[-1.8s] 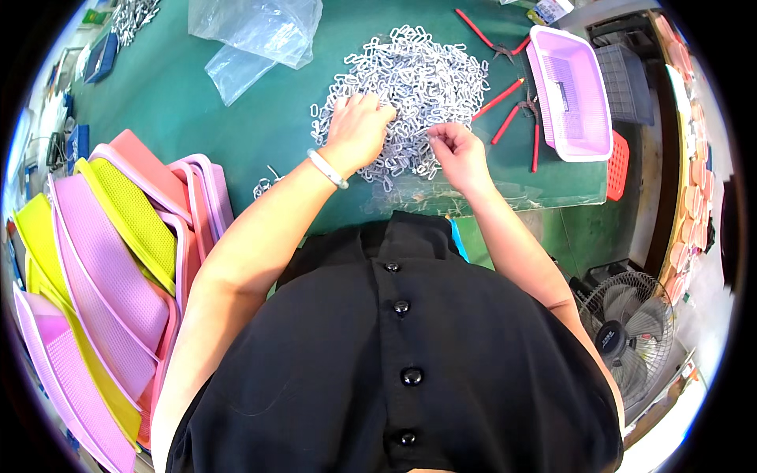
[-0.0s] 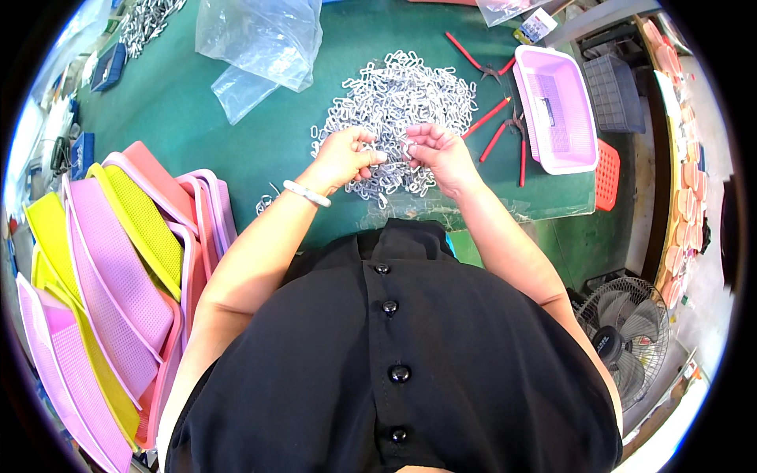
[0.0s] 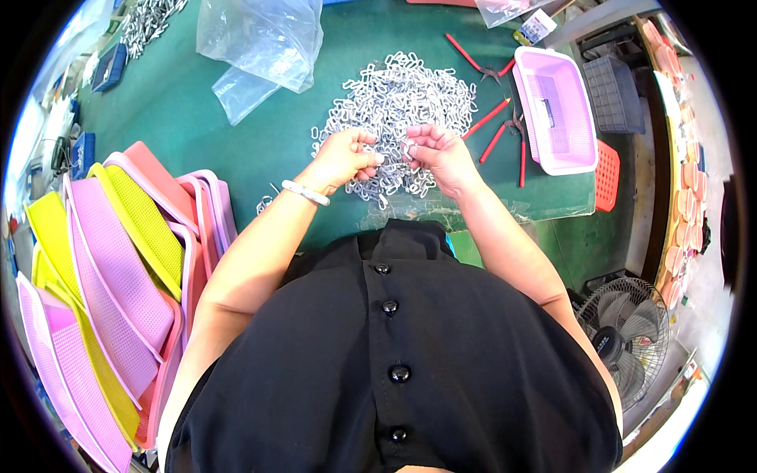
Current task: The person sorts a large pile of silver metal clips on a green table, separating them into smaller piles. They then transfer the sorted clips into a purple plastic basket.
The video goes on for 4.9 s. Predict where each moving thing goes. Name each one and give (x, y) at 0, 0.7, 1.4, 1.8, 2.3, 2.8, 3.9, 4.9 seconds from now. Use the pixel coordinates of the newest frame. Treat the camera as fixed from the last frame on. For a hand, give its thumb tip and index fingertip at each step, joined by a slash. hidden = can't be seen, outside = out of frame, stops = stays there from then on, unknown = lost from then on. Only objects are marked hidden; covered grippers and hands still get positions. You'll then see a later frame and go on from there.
small tangle of silver metal clips: (406, 149) (386, 155) (278, 207) (278, 207) (278, 207) (278, 207) hidden hidden
left hand: (380, 159)/(376, 145) (367, 147)/(375, 143) (373, 143)/(375, 124) (375, 144)/(379, 129) (372, 139)/(373, 126) (366, 137)/(367, 126) (285, 190)/(289, 181) (357, 187)/(350, 154)
right hand: (410, 149)/(407, 133) (399, 157)/(390, 141) (385, 161)/(385, 152) (383, 161)/(385, 159) (382, 159)/(384, 158) (383, 157)/(386, 145) (476, 262)/(474, 256) (433, 318)/(450, 315)

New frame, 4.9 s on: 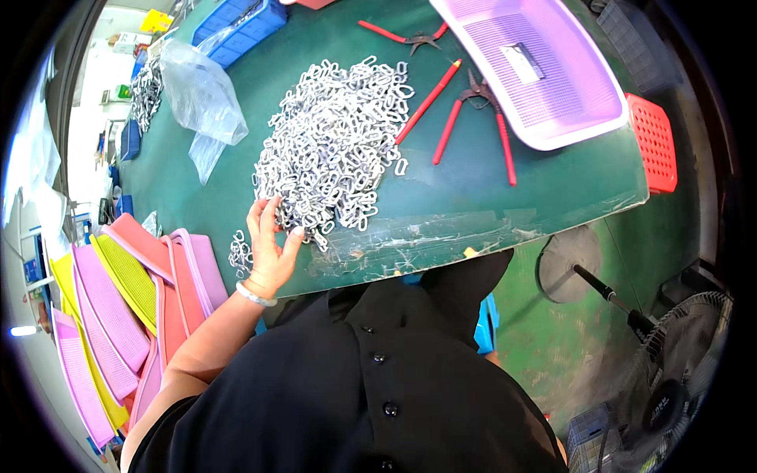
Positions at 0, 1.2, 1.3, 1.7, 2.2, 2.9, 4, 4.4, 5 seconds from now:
red pencil: (427, 103) (441, 113) (454, 117) hidden hidden (440, 148) stops
handful of silver metal clips: hidden hidden hidden hidden hidden hidden (291, 178) (294, 171) (268, 174)
left hand: (297, 232)/(276, 198) (290, 273)/(275, 255) (292, 268)/(278, 249) (309, 221)/(296, 196) (347, 143)/(345, 130) (320, 135)/(330, 125) (297, 177)/(291, 174) (295, 154)/(305, 159) (266, 150)/(270, 157)
right hand: (471, 361)/(493, 355) (445, 123)/(432, 110) (460, 130)/(450, 121) (436, 91)/(424, 86) (424, 91)/(424, 88) (348, 150)/(339, 133) (339, 174)/(334, 168) (324, 155)/(328, 154) (322, 157)/(308, 150)

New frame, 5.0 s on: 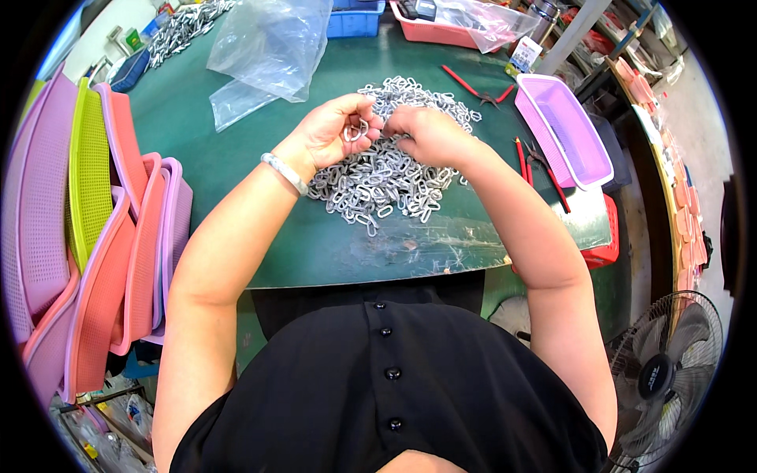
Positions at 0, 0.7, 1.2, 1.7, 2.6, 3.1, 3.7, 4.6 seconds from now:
handful of silver metal clips: (356, 130) (386, 139) (383, 132) hidden hidden hidden (387, 148) (387, 148)
left hand: (372, 106)/(371, 115) (391, 161)/(389, 152) (378, 143)/(385, 134) (408, 134)/(398, 139) (400, 148)/(385, 142) (400, 154)/(387, 145) (407, 138)/(408, 135) (406, 128)/(401, 137)
right hand: (403, 143)/(392, 132) (430, 168)/(421, 158) (401, 142)/(404, 141) (417, 130)/(419, 132) (451, 159)/(440, 148) (453, 146)/(457, 143) (446, 140)/(445, 136) (420, 144)/(410, 118)

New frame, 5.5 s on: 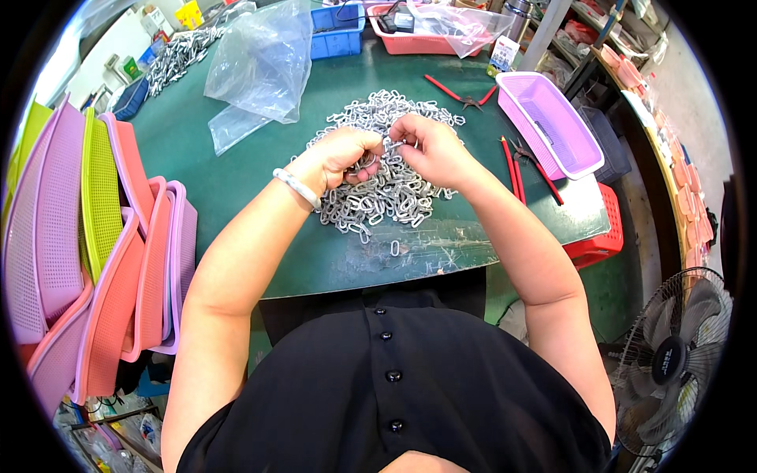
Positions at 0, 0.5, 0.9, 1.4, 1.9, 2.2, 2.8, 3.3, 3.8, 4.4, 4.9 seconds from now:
handful of silver metal clips: (361, 164) (360, 160) (361, 164) (358, 164) (353, 166) (369, 164) (386, 156) (379, 161) (405, 195) (402, 237) (379, 244)
left hand: (381, 148)/(376, 155) (376, 141)/(371, 150) (378, 149)/(375, 156) (374, 149)/(377, 155) (363, 154)/(362, 147) (380, 150)/(388, 144) (400, 129)/(396, 146) (387, 136)/(396, 144) (417, 177)/(424, 174) (421, 217)/(426, 219) (378, 206)/(399, 221)
right hand: (404, 149)/(395, 135) (401, 145)/(399, 138) (400, 144)/(399, 137) (408, 144)/(405, 136) (437, 189)/(434, 182) (436, 162)/(437, 162) (451, 168)/(447, 165) (457, 181)/(458, 179) (465, 182)/(467, 173) (464, 187)/(464, 188) (404, 217)/(396, 210)

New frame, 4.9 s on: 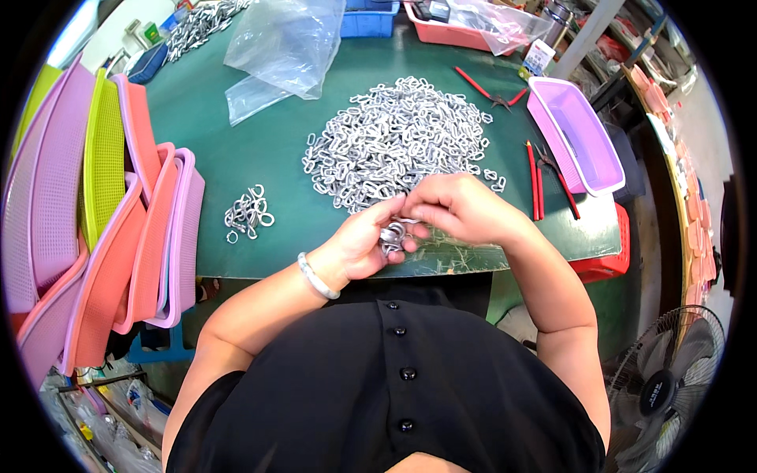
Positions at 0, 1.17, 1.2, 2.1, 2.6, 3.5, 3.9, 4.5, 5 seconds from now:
handful of silver metal clips: (393, 235) (305, 226) (303, 227) (295, 214) (296, 221) stops
left hand: (397, 195)/(417, 214) (306, 205)/(317, 204) (304, 206)/(315, 204) (293, 195)/(303, 196) (290, 200)/(302, 201) stops
right hand: (423, 211)/(416, 202) (396, 115)/(381, 111) (398, 116)/(383, 111) (427, 106)/(413, 96) (425, 117)/(409, 103) (426, 108)/(418, 107) (430, 93)/(422, 95) (427, 103)/(425, 99) (439, 98)/(431, 97)

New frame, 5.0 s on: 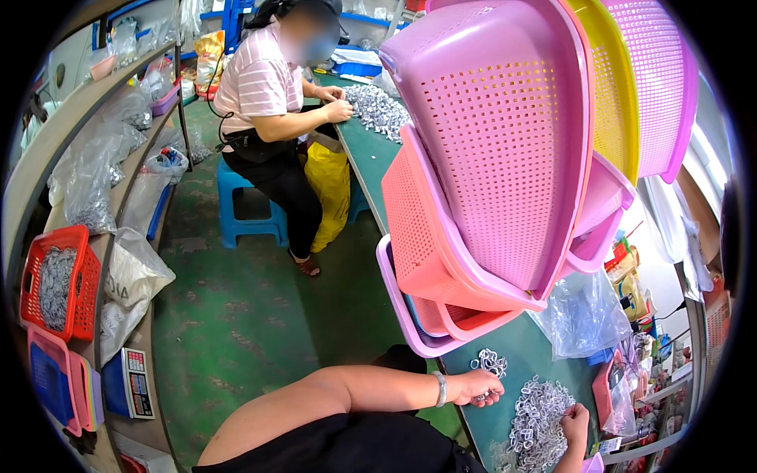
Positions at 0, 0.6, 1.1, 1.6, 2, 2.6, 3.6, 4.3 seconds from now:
handful of silver metal clips: (484, 395) (485, 394) (484, 395) (484, 395) (483, 394) (519, 401) (527, 406) (523, 414)
left hand: (501, 389)/(501, 394) (501, 390)/(501, 394) (502, 390)/(501, 394) (498, 393)/(500, 394) (494, 392)/(500, 392) (539, 399)/(534, 401) (540, 401)/(535, 405) (538, 411)/(534, 414)
right hand: (567, 419)/(567, 416) (567, 418)/(567, 415) (570, 418)/(569, 415) (568, 418)/(568, 415) (568, 417)/(570, 412) (561, 411)/(566, 406) (545, 409)/(549, 403) (543, 412)/(547, 408)

